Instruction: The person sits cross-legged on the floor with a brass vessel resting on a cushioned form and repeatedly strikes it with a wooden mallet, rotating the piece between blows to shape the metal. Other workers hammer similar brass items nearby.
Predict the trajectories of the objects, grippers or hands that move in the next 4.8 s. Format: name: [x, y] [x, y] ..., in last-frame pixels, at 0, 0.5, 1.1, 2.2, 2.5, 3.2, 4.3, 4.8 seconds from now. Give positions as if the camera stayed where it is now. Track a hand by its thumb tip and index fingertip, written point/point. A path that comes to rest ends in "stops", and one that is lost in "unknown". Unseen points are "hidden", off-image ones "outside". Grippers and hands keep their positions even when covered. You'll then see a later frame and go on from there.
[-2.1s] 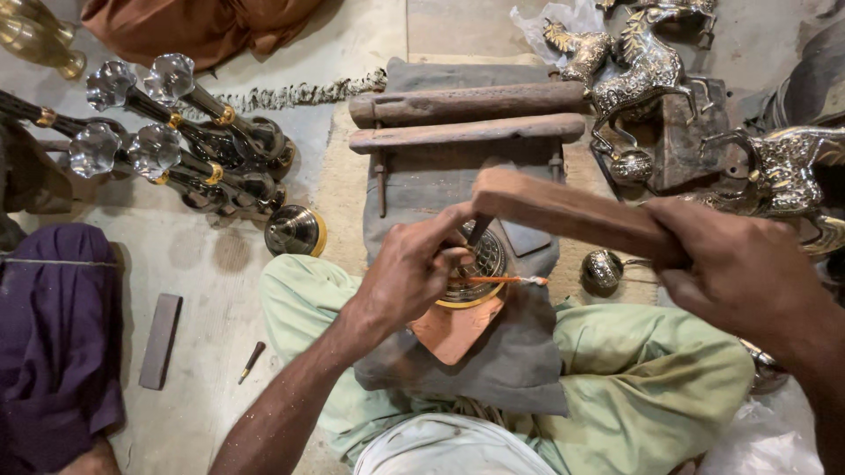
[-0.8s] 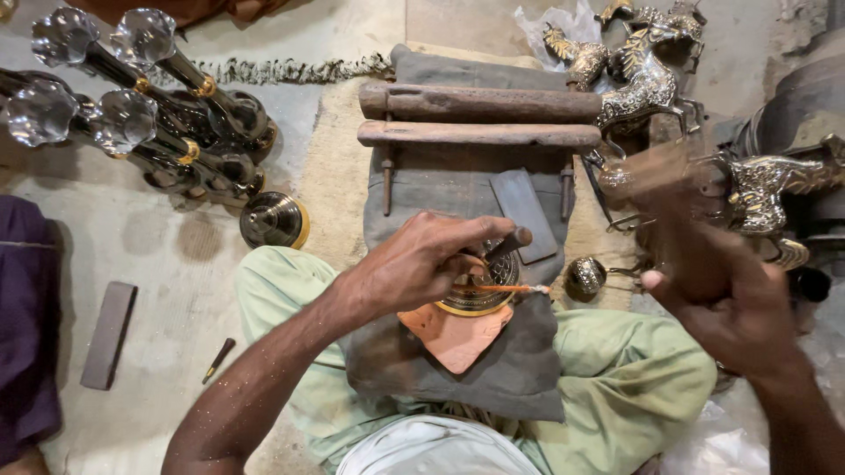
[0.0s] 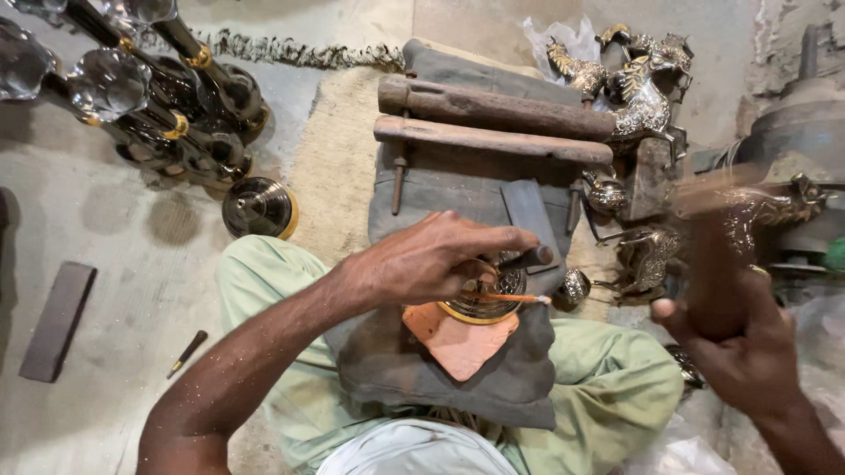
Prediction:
wooden mallet stick: [716, 257] [654, 274] [665, 261] [820, 177] [722, 230] [763, 200] [758, 187] [715, 171]
small metal chisel: [523, 260] [525, 252] [527, 241] [521, 220] [520, 217] [515, 202] [515, 188] [517, 178]
left hand: [485, 278]/[535, 240] [492, 271]/[546, 232] [492, 259]/[546, 218] [482, 235]/[538, 196] [480, 231]/[537, 193] [481, 215]/[537, 180] [486, 211]/[536, 171] [487, 204]/[535, 166]
right hand: [666, 315]/[704, 259] [685, 307]/[714, 270] [689, 296]/[719, 244] [728, 267]/[742, 220] [737, 259]/[745, 213] [753, 245]/[754, 193] [737, 234]/[749, 176] [737, 224]/[756, 162]

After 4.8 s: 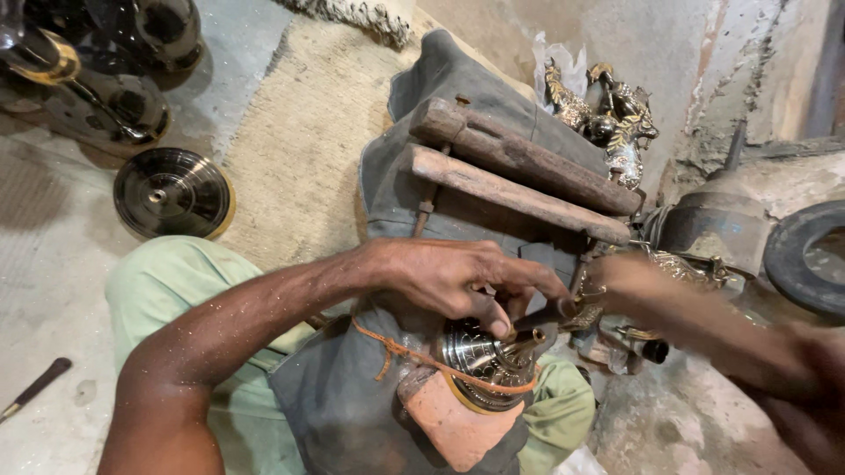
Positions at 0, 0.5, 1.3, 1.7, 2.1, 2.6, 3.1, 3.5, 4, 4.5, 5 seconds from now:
wooden mallet stick: [700, 323] [801, 320] [580, 361] [558, 404] [575, 370] [595, 332] [613, 320] [614, 312] [631, 309] [629, 351] [642, 352]
small metal chisel: [543, 317] [523, 227] [543, 304] [518, 308] [517, 333] [555, 363] [542, 361] [543, 362] [543, 366] [549, 376] [551, 377]
engraved conical brass piece: [490, 364] [490, 364] [476, 355] [459, 357] [464, 366] stops
left hand: [504, 339]/[563, 306] [519, 286]/[538, 257] [524, 347]/[509, 335] [509, 345]/[483, 331] [504, 376]/[506, 343] [526, 387]/[568, 347] [522, 384]/[554, 347] [524, 384]/[555, 349] [522, 390]/[552, 347] [522, 391]/[568, 361] [519, 391]/[577, 359]
right hand: [710, 383]/[740, 332] [727, 386]/[777, 344] [537, 399]/[545, 382] [531, 434]/[535, 417] [539, 423]/[560, 386] [601, 380]/[627, 343] [626, 344]/[641, 314] [623, 348]/[642, 316] [637, 356]/[661, 328] [637, 379]/[661, 355] [658, 388]/[682, 361]

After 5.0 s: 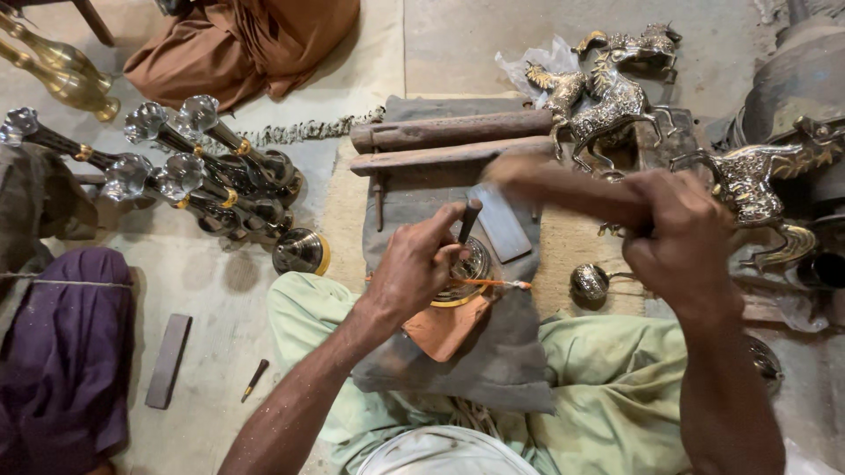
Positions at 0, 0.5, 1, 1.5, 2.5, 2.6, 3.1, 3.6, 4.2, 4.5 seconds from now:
wooden mallet stick: [588, 194] [590, 212] [600, 195] [596, 214] [576, 227] [595, 203] [569, 231] [585, 227] [564, 258] [620, 238]
small metal chisel: [467, 223] [467, 227] [465, 225] [463, 225] [457, 229] [458, 225] [452, 231] [450, 224] [436, 227] [437, 213]
left hand: [454, 244]/[472, 199] [441, 249]/[469, 206] [438, 247]/[468, 205] [444, 247]/[467, 206] [439, 252]/[460, 210] [440, 250]/[459, 208] [436, 250]/[459, 207] [431, 245]/[445, 216] [419, 234]/[447, 209] [419, 229]/[442, 199]
right hand: [636, 223]/[627, 182] [643, 243]/[628, 201] [622, 212]/[625, 181] [641, 247]/[632, 200] [641, 262]/[622, 207] [614, 260]/[627, 206] [628, 275]/[613, 214] [630, 286]/[628, 222] [649, 307]/[638, 248] [622, 300]/[666, 223]

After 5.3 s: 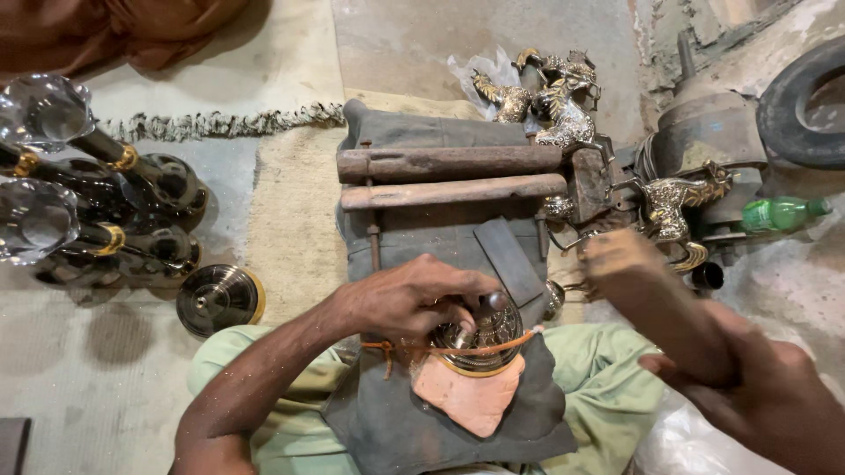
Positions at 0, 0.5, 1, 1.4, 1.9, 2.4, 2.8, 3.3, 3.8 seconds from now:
wooden mallet stick: [660, 307] [614, 326] [615, 295] [619, 301] [584, 299] [606, 266] [588, 263] [588, 242] [578, 267]
small metal chisel: [488, 309] [478, 305] [473, 300] [464, 297] [454, 294] [452, 286] [448, 279] [446, 269] [445, 262]
left hand: [462, 319]/[504, 296] [459, 315]/[494, 292] [455, 309]/[487, 286] [449, 303]/[473, 287] [442, 295]/[466, 277] [439, 292]/[464, 275] [438, 291]/[466, 267] [437, 280]/[457, 263] [441, 276]/[457, 266]
right hand: [667, 371]/[690, 295] [657, 379]/[674, 317] [656, 365]/[668, 291] [655, 362]/[668, 285] [649, 359]/[655, 283] [644, 336]/[651, 274] [647, 324]/[652, 254] [647, 319]/[641, 243] [658, 313]/[641, 242]

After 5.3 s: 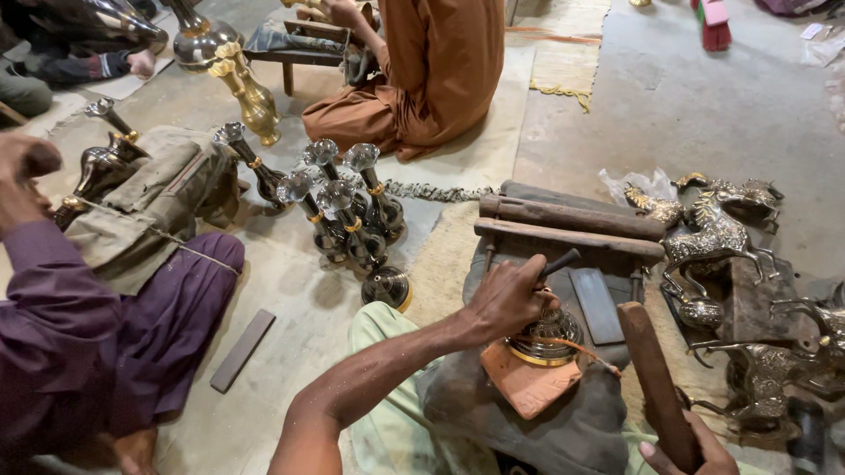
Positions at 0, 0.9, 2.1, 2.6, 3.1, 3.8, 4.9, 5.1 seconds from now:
wooden mallet stick: [657, 385] [643, 393] [673, 305] [698, 318] [685, 295] [695, 296] [687, 306] [715, 302]
small metal chisel: [556, 265] [544, 273] [578, 318] [577, 320] [585, 320] [590, 321] [582, 323] [583, 325]
engraved conical brass piece: [543, 334] [551, 364] stops
left hand: [556, 298]/[535, 284] [547, 305]/[532, 291] [563, 339]/[579, 301] [561, 340]/[579, 301] [561, 341]/[589, 301] [566, 337]/[600, 302] [548, 338]/[589, 307] [545, 338]/[589, 307]
right hand: [640, 442]/[658, 407] [630, 459]/[655, 426] [721, 354]/[711, 305] [742, 349]/[729, 304] [728, 352]/[733, 321] [737, 364]/[738, 327] [728, 376]/[735, 342] [729, 370]/[752, 335]

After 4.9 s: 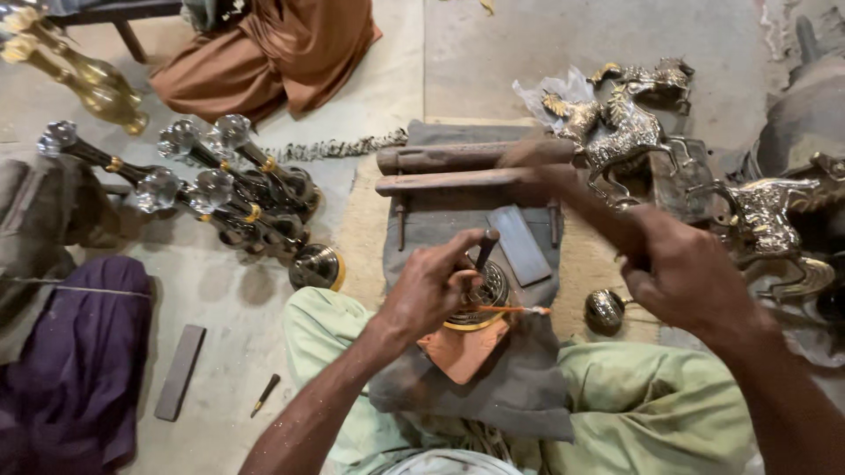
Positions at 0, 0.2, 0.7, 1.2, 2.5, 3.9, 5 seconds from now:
wooden mallet stick: [588, 205] [613, 194] [582, 229] [583, 238] [624, 196] [575, 226] [580, 217]
small metal chisel: [485, 251] [486, 252] [486, 254] [480, 255] [465, 250] [458, 248] [448, 270]
left hand: [455, 274]/[488, 233] [453, 275]/[488, 233] [455, 273]/[489, 235] [466, 277]/[485, 238] [437, 266]/[468, 230] [444, 266]/[463, 228] [438, 289]/[450, 252]
right hand: [631, 266]/[634, 230] [630, 259]/[650, 219] [647, 271]/[637, 237] [643, 271]/[634, 230] [622, 248]/[651, 208] [636, 273]/[636, 217] [613, 275]/[629, 231]

